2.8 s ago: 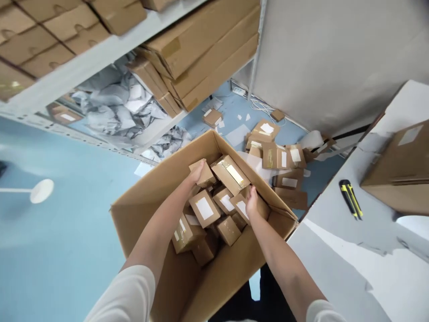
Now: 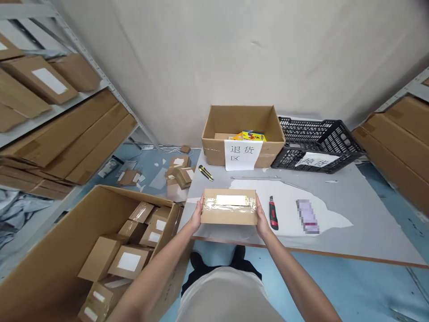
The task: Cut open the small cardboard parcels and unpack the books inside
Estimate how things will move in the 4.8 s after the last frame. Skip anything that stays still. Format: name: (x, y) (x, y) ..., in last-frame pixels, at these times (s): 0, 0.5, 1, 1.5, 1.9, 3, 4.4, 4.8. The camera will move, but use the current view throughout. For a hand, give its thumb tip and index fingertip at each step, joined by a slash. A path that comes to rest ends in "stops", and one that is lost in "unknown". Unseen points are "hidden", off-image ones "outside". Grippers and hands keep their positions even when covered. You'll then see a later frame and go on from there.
small taped cardboard parcel: (229, 207) (242, 204) (240, 204) (240, 203) (239, 204) (241, 200) (241, 200) (240, 197)
left hand: (198, 199)/(207, 192) (216, 193)/(222, 189) (219, 195)/(218, 190) (221, 195)/(221, 190) (216, 217)/(217, 205) (224, 197)/(225, 198) (224, 214)/(223, 204) (220, 208)/(221, 203)
right hand: (259, 206)/(256, 195) (269, 202)/(264, 193) (263, 202)/(262, 194) (262, 201)/(260, 196) (260, 223)/(262, 208) (261, 199)/(259, 203) (259, 219)/(259, 208) (259, 213)/(257, 209)

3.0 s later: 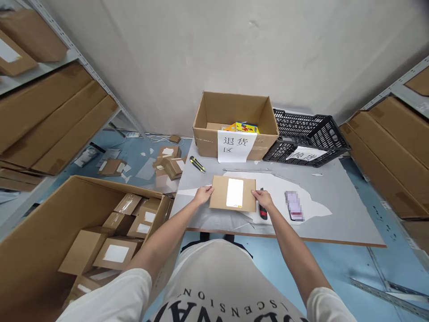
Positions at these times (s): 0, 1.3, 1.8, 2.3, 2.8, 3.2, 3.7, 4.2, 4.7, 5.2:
left hand: (216, 190)/(217, 191) (215, 206)/(214, 197) (212, 201)/(213, 196) (213, 188)/(213, 189) (210, 191)/(210, 185) (207, 193)/(209, 187) (213, 205)/(215, 199) (211, 207)/(213, 202) (211, 190)/(213, 191) (216, 194)/(215, 189)
right hand: (252, 192)/(250, 196) (250, 211)/(250, 200) (251, 205)/(249, 202) (253, 193)/(252, 199) (253, 198)/(253, 190) (251, 204)/(257, 193) (246, 210)/(245, 206) (246, 212)/(245, 209) (250, 197)/(248, 195) (248, 192)/(247, 196)

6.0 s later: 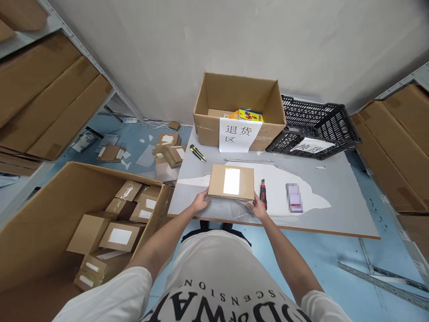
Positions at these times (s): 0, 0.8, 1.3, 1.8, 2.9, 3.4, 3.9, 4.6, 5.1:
red and black utility knife: (263, 194) (263, 194) (263, 194) (263, 194) (240, 189) (222, 186) (217, 184) (225, 184) (253, 187)
left hand: (212, 197)/(212, 188) (212, 183)/(212, 184) (215, 188)/(213, 183) (215, 188)/(208, 181) (224, 205)/(226, 193) (223, 211)/(226, 193) (224, 214)/(225, 192) stops
right hand: (248, 203)/(250, 191) (254, 187)/(255, 195) (251, 184)/(251, 192) unknown

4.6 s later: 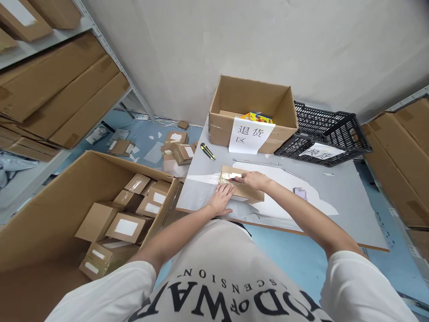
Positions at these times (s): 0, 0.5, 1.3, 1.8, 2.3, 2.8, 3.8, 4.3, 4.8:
red and black utility knife: (241, 179) (268, 183) (295, 192) (282, 198) (281, 199) (282, 200) (282, 216) (295, 210) (272, 204)
left hand: (232, 213)/(235, 190) (232, 213)/(236, 190) (234, 207)/(237, 190) (235, 201)/(236, 172) (236, 201)/(237, 172) (236, 200)/(237, 173) (236, 200)/(237, 172) (236, 189)/(236, 172) unknown
right hand: (246, 183)/(235, 179) (274, 187)/(260, 185) (297, 201)/(288, 190) (278, 202)/(278, 194) (278, 202)/(276, 194) (279, 204)/(275, 196) (279, 221)/(275, 211) (292, 217)/(290, 212) (269, 207)/(267, 206)

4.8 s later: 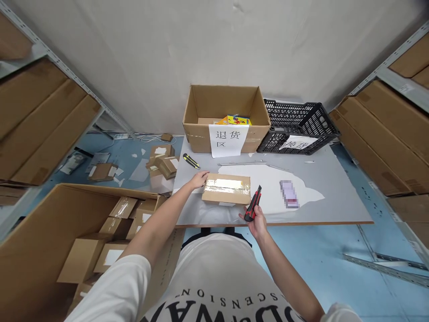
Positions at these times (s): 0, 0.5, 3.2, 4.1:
red and black utility knife: (253, 204) (258, 189) (258, 178) (260, 182)
right hand: (256, 205)/(255, 204) (261, 189)/(260, 190) (259, 178)/(258, 178) (260, 184)/(260, 182)

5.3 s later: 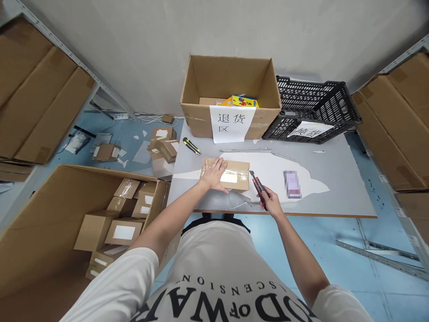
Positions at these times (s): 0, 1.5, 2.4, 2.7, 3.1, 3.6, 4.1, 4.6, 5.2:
left hand: (228, 191)/(227, 163) (229, 193)/(227, 167) (225, 200)/(224, 180) (225, 201)/(224, 180) unknown

